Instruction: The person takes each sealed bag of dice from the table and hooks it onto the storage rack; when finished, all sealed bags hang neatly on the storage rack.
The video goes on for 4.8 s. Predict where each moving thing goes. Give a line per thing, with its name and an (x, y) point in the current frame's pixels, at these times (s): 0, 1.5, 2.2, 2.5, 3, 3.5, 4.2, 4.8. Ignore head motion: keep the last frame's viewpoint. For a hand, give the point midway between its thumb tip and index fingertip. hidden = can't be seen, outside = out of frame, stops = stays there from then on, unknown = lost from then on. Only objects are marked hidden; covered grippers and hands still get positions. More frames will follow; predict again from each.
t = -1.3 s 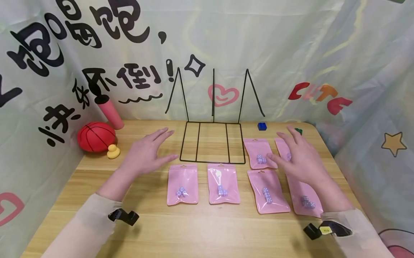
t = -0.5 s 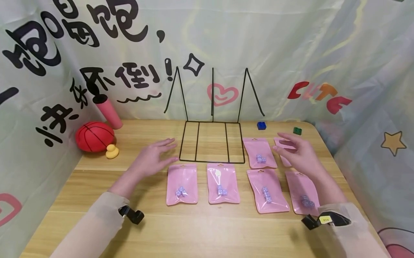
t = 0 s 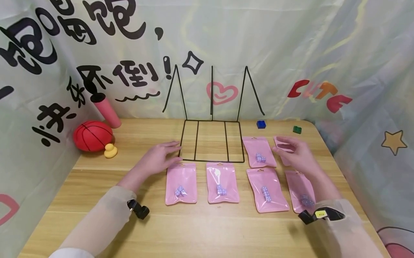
pink sealed bag of dice: (259, 152) (258, 151) (262, 147) (264, 143) (262, 141) (260, 137) (257, 125) (252, 109)
right hand: (279, 144) (274, 153) (278, 152) (282, 149) (279, 147) (278, 145) (273, 132) (268, 115)

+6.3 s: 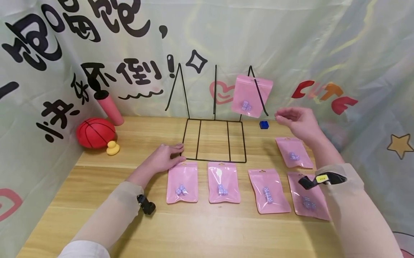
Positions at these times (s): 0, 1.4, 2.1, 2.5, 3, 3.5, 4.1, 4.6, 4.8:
pink sealed bag of dice: (294, 153) (291, 152) (293, 149) (293, 147) (289, 142) (279, 142) (268, 139) (266, 133) (264, 131)
right hand: (280, 116) (310, 153) (310, 152) (310, 149) (305, 146) (296, 146) (286, 145) (281, 140) (278, 138)

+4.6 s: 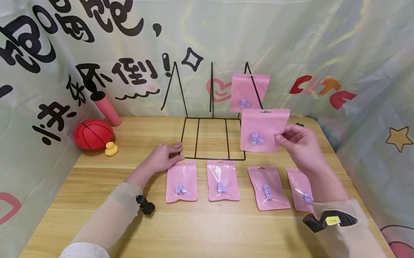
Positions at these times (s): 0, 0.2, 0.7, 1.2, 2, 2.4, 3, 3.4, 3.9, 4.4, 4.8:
pink sealed bag of dice: (263, 130) (261, 128) (254, 122) (253, 114) (255, 112) stops
pink sealed bag of dice: (301, 191) (301, 191) (301, 191) (301, 191) (301, 191) (301, 191) (301, 191) (301, 191) (301, 191) (298, 186) (297, 181)
right hand: (279, 136) (276, 135) (269, 129) (268, 120) (270, 117) (277, 127) (305, 150) (320, 168) (328, 182) (324, 184) (323, 180)

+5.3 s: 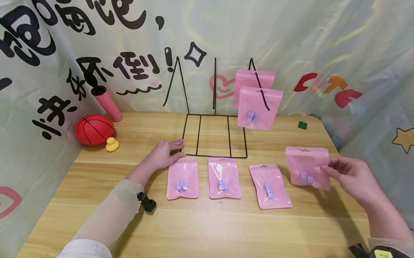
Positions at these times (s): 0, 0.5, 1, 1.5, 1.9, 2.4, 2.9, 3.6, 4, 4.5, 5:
pink sealed bag of dice: (309, 168) (295, 152) (275, 143) (251, 137) (231, 134) (215, 128) (213, 119) (214, 98) (215, 92) stops
right hand: (327, 167) (314, 152) (293, 142) (269, 138) (249, 134) (234, 129) (231, 121) (229, 101) (229, 94) (233, 97) (240, 114)

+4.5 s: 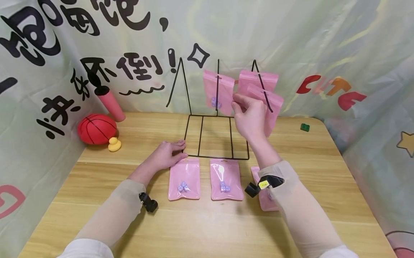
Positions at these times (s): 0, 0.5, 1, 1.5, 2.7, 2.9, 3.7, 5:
pink sealed bag of dice: (266, 196) (266, 196) (266, 196) (266, 196) (274, 188) (275, 186) (274, 170) (225, 140)
right hand: (236, 98) (243, 116) (258, 137) (281, 155) (288, 180) (289, 179) (291, 163) (246, 134)

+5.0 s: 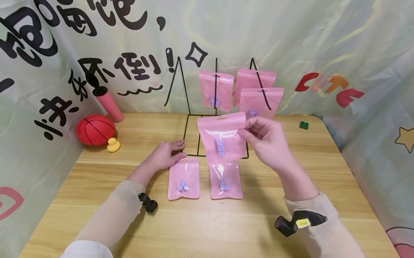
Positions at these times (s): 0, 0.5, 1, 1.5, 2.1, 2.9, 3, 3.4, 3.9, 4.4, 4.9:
pink sealed bag of dice: (223, 138) (215, 129) (215, 121) (215, 112) (216, 108) stops
left hand: (189, 150) (188, 150) (188, 150) (188, 150) (188, 150) (189, 150) (189, 150) (189, 150) (189, 150) (183, 148) (176, 159)
right hand: (244, 132) (235, 124) (234, 118) (233, 110) (234, 106) (240, 124) (242, 130) (249, 141) (246, 151) stops

